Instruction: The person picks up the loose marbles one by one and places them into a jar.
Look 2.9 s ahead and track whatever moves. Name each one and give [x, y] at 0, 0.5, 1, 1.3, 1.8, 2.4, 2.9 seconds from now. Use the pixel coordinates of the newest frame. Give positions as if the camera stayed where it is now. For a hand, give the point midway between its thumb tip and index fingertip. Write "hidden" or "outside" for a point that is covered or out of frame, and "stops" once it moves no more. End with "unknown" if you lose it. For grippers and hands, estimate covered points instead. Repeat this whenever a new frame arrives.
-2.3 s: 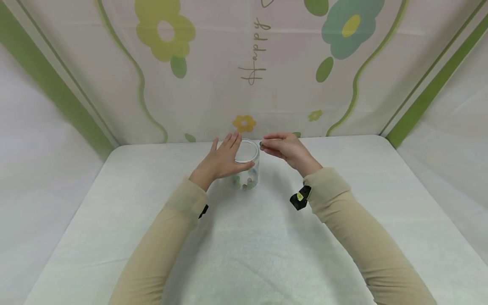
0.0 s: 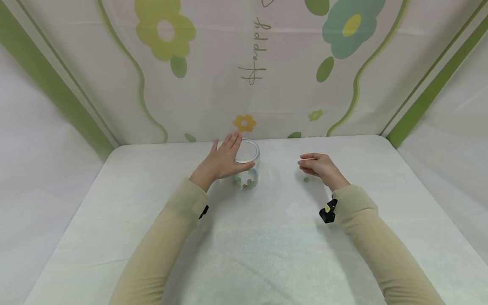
green glass marble: [307, 180] [307, 180] [307, 180] [306, 180] [306, 180] [301, 162] [289, 148]

